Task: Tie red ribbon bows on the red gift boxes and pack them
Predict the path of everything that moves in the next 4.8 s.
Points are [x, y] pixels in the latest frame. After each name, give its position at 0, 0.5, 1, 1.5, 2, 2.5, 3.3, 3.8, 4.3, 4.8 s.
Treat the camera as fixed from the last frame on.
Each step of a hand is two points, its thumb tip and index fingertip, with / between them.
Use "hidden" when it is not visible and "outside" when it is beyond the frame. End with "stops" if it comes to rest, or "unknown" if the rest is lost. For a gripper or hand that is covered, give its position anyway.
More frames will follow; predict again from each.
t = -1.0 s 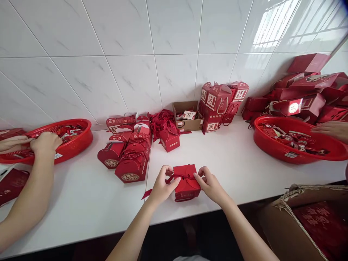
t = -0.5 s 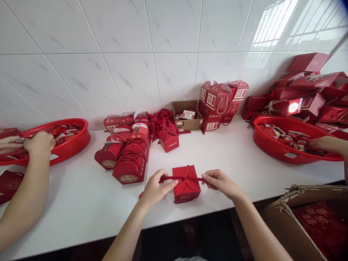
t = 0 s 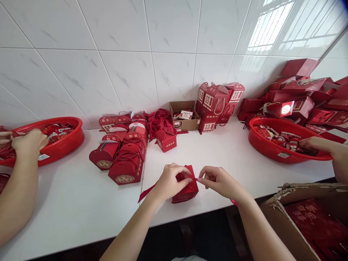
small red gift box: [185, 186] [185, 186] [184, 186] [181, 185] [178, 189] [178, 187] [179, 187] [178, 187] [179, 188] [181, 189]
red satin ribbon: [191, 179] [193, 180] [186, 174] [182, 177] [177, 178] [180, 172] [178, 175] [178, 175] [180, 172] [181, 183]
left hand: [191, 179]/[192, 177] [192, 176]/[191, 182] [182, 173]/[182, 173] [172, 174]/[170, 177] [187, 165]/[190, 174] [176, 176]/[177, 179] [172, 178]/[174, 178] [171, 179]/[170, 181] [179, 177]/[179, 176] [175, 178]/[180, 179]
right hand: [197, 180]/[199, 181] [196, 175]/[208, 187] [195, 176]/[191, 178] [186, 177]/[180, 180] [180, 183]/[179, 187] [181, 174]/[185, 176] [182, 177]/[179, 175] [183, 176]/[180, 176] [182, 173]/[178, 181] [197, 182]/[193, 185]

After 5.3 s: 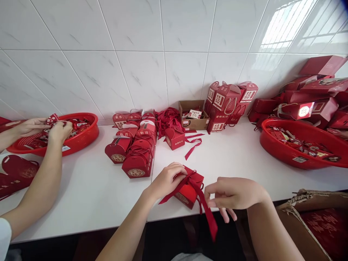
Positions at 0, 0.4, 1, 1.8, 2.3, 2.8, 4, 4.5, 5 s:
small red gift box: [188, 188] [190, 191] [195, 191] [196, 195] [198, 196] stops
red satin ribbon: [190, 180] [189, 179] [194, 185] [192, 188] [192, 188] [193, 187] [196, 188] [201, 188] [203, 189]
left hand: [184, 175]/[190, 177] [186, 177]/[191, 179] [188, 183]/[193, 183] [191, 181]/[195, 185] [188, 180]/[190, 183] [190, 184]/[192, 183] [199, 187]/[189, 184] [201, 186]/[185, 184] [204, 188]/[200, 186]
right hand: [209, 203]/[213, 212] [193, 177]/[187, 175] [205, 188]/[206, 186] [200, 186]/[189, 183] [201, 192]/[189, 190] [202, 192]/[190, 191] [202, 193]/[192, 193] [211, 183]/[208, 188] [211, 183]/[206, 181]

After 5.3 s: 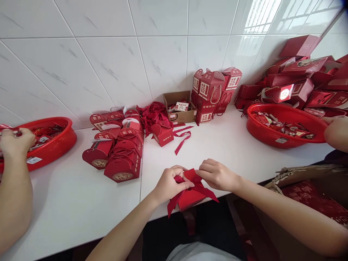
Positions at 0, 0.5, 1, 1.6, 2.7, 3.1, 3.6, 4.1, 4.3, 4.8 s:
small red gift box: [190, 191] [190, 192] [189, 191] [187, 191] [190, 192] [190, 192] [190, 191] [189, 194] [190, 191] outside
red satin ribbon: [193, 185] [193, 185] [192, 185] [189, 184] [192, 186] [193, 184] [193, 185] [189, 189] [187, 186] outside
left hand: [193, 184]/[181, 186] [193, 184]/[184, 187] [193, 185]/[185, 187] [194, 182]/[189, 184] [194, 186]/[189, 186] [194, 185]/[189, 187] [193, 185]/[187, 186] [174, 169]/[183, 169] [168, 170]/[177, 166] [187, 168]/[179, 159]
right hand: [202, 172]/[198, 177] [201, 186]/[197, 183] [200, 190]/[203, 187] [191, 184]/[199, 187] [190, 179]/[202, 185] [195, 178]/[206, 184] [196, 181]/[206, 185] [189, 187]/[189, 179] [191, 187]/[190, 188] outside

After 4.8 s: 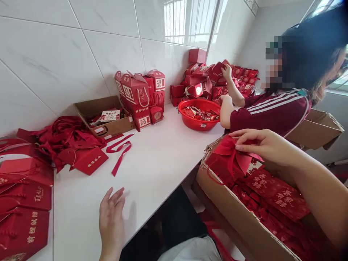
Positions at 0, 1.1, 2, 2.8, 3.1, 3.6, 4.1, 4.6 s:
small red gift box: [228, 161] [217, 167] hidden hidden hidden hidden hidden hidden
red satin ribbon: [234, 154] [218, 165] hidden hidden hidden hidden hidden hidden
small red gift box: [89, 159] [89, 159] [92, 164] [101, 208] [101, 217] [102, 217] [102, 217] [101, 220]
red satin ribbon: [122, 153] [122, 153] [120, 161] [125, 172] [124, 183] [125, 186] [124, 188] [129, 187]
left hand: [123, 196]/[113, 188] [126, 198]/[116, 191] [81, 172]/[70, 169] [80, 224]/[64, 206] [79, 232]/[87, 209] [83, 221]/[91, 205] [86, 215]/[92, 210] [78, 218]/[87, 210]
right hand: [235, 147]/[235, 149] [215, 165]/[215, 166] [121, 169]/[112, 169] [112, 180]/[127, 186] [100, 196]/[116, 200] [108, 197]/[120, 203] [104, 202]/[115, 208] [95, 205]/[88, 203]

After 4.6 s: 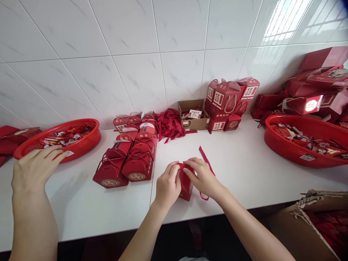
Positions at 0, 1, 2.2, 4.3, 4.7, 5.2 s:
red satin ribbon: [205, 172] [176, 176] [180, 180] [189, 180] [185, 180] [187, 179]
left hand: [177, 172]/[182, 170] [165, 179]/[163, 177] [155, 193]/[153, 187] [162, 184]/[161, 188] [156, 181]/[153, 175] [148, 187]/[145, 181]
right hand: [187, 169]/[182, 165] [179, 174]/[182, 184] [209, 176]/[206, 175] [205, 176]/[209, 175] [211, 176]/[212, 173] [210, 181]/[213, 179]

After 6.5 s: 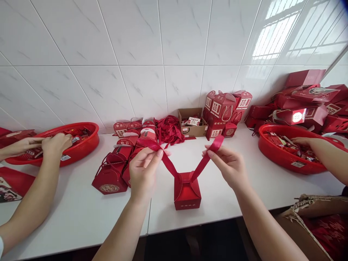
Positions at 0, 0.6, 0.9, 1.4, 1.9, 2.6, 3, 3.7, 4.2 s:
small red gift box: [187, 191] [187, 191] [187, 191] [187, 191] [187, 191] [191, 190] [190, 190] [194, 191] [190, 190]
red satin ribbon: [186, 175] [190, 160] [189, 171] [190, 163] [190, 184] [190, 184] [192, 184] [198, 177] [190, 182]
left hand: [162, 151]/[161, 150] [195, 156]/[182, 142] [187, 163]/[188, 144] [181, 156]/[182, 145] [143, 192]/[143, 189] [181, 184]/[171, 194] [177, 186]/[168, 196] [192, 178]/[193, 179] [179, 180]/[177, 178]
right hand: [209, 151]/[205, 149] [193, 158]/[187, 159] [195, 164]/[185, 168] [201, 161]/[189, 160] [231, 180]/[228, 178] [195, 180]/[206, 186] [207, 177]/[214, 188] [208, 180]/[206, 182] [193, 180]/[190, 184]

